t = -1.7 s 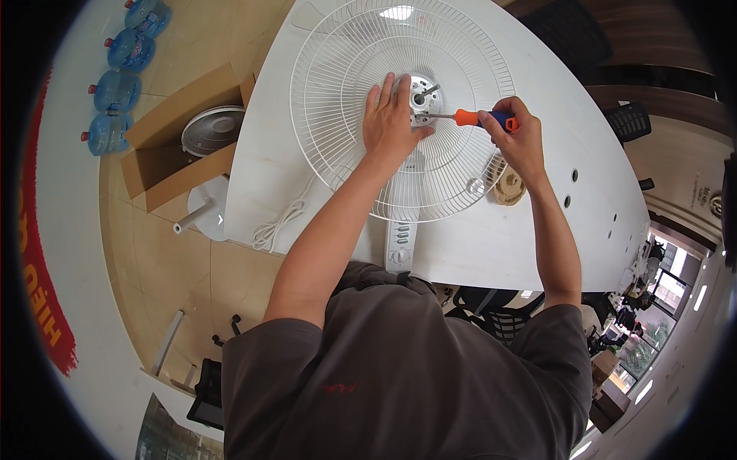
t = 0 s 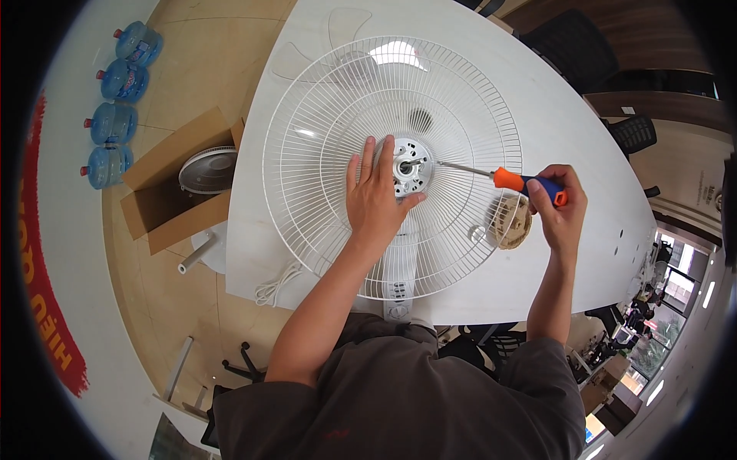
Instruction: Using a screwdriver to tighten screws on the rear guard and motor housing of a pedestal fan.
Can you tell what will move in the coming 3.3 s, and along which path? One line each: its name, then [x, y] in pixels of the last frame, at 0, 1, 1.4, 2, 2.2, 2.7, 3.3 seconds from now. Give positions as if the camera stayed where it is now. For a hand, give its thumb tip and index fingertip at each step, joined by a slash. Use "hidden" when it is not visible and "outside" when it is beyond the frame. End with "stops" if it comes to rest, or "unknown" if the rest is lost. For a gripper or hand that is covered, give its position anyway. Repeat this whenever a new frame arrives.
orange and blue screwdriver: [511, 181] [489, 166] [477, 155] [476, 153] [476, 151] [486, 153] [503, 182]
small metal screw: [439, 162] [419, 155] [413, 149] [414, 149] [413, 148] [419, 147] [435, 172]
left hand: [424, 197]/[391, 141] [415, 202]/[376, 139] [414, 202]/[384, 139] stops
right hand: [527, 182]/[539, 179] [504, 164]/[517, 162] [489, 154]/[506, 147] [488, 153]/[506, 146] [487, 152]/[506, 144] [500, 154]/[517, 147] [520, 179]/[535, 174]

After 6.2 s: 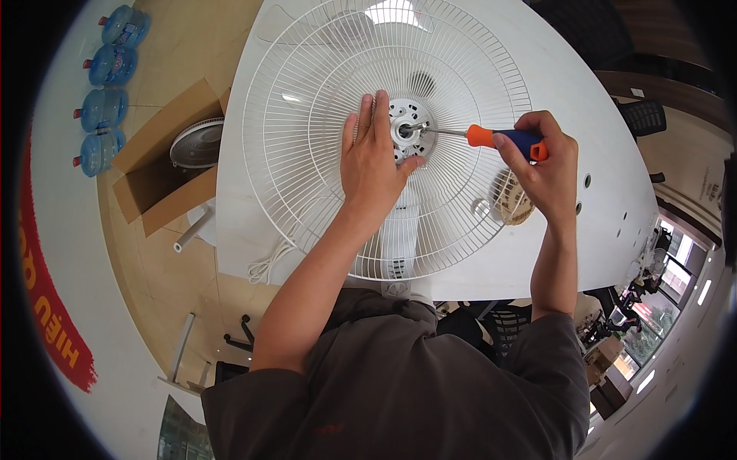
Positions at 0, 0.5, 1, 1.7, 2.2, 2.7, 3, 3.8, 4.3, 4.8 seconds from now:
orange and blue screwdriver: [485, 137] [476, 140] [473, 141] [463, 133] [464, 133] [459, 127] [458, 127] [462, 116] stops
right hand: [492, 140]/[518, 130] [483, 148]/[509, 134] [479, 153]/[503, 137] [448, 148]/[486, 118] [470, 149]/[494, 116] [451, 137]/[481, 95] [453, 119]/[484, 85] [461, 113]/[486, 85] [469, 127]/[483, 102] [462, 126]/[481, 92]

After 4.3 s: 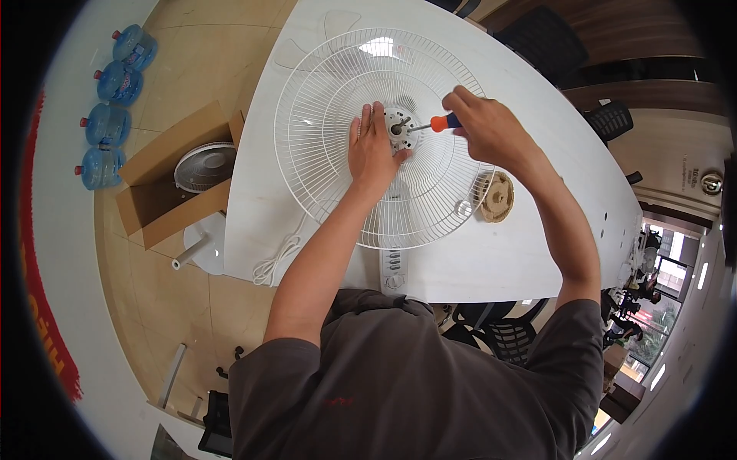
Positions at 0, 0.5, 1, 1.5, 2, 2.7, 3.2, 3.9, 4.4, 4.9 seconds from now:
orange and blue screwdriver: [441, 123] [438, 120] [439, 119] [432, 122] [430, 120] stops
right hand: [444, 126]/[453, 106] [438, 123]/[450, 97] [433, 111]/[453, 87] [426, 117]/[443, 85] [425, 114]/[444, 82] [431, 113]/[441, 88] [422, 112]/[440, 90] [425, 108]/[435, 85] [429, 112]/[446, 92] [433, 120]/[449, 99]

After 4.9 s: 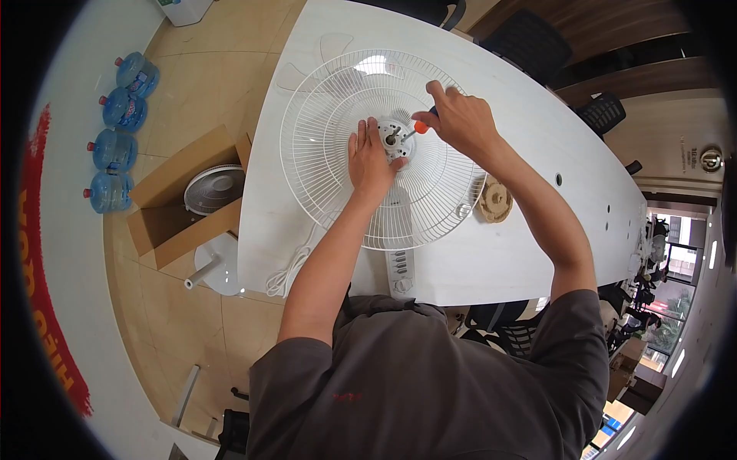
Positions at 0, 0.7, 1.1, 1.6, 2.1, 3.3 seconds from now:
left hand: [404, 161]/[373, 122] [404, 160]/[373, 120] [406, 161]/[374, 120] [403, 160]/[374, 122] [418, 146]/[405, 123] [405, 138]/[402, 134]
right hand: [427, 127]/[440, 106] [421, 128]/[430, 100] [418, 128]/[433, 100] [429, 126]/[430, 100] [415, 132]/[419, 115] [422, 122]/[434, 108]

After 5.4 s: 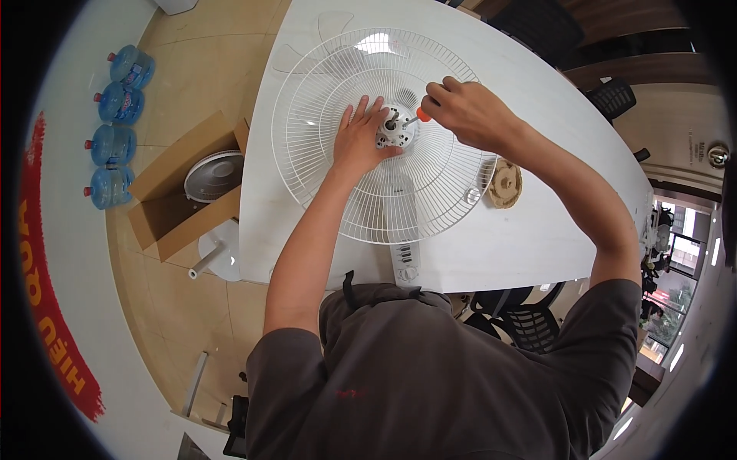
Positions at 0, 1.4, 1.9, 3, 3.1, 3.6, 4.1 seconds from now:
orange and blue screwdriver: [423, 115] [539, 163] [457, 232] [463, 236] stops
small metal screw: hidden hidden hidden [504, 171] [509, 172] [403, 146] [395, 144]
left hand: [399, 153]/[387, 112] [397, 152]/[385, 111] [380, 149]/[364, 108] [392, 154]/[375, 112] [392, 154]/[375, 112] [395, 154]/[385, 111] [394, 155]/[389, 111]
right hand: [445, 112]/[434, 101] [529, 182]/[532, 180] [450, 240]/[460, 235] [500, 171]/[502, 171] [504, 168]/[506, 168] [407, 150]/[408, 145] [400, 147]/[400, 140]

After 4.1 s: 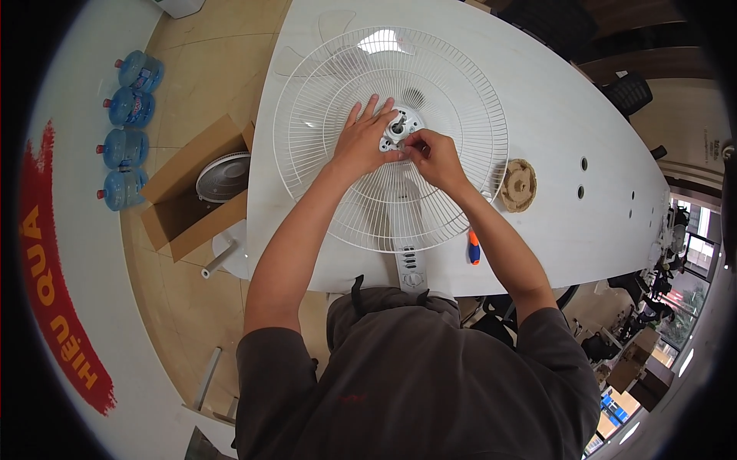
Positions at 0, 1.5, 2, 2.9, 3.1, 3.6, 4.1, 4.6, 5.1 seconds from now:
small metal screw: [402, 147] hidden hidden hidden hidden [419, 137] [420, 139] [415, 138] [409, 137]
right hand: [407, 150]/[407, 143] [405, 147]/[410, 143] [405, 150]/[414, 147] [414, 147]/[422, 148] [417, 148]/[423, 146] [423, 144]/[426, 137] [420, 139]/[424, 137] [407, 147]/[407, 142] [413, 142]/[413, 136]

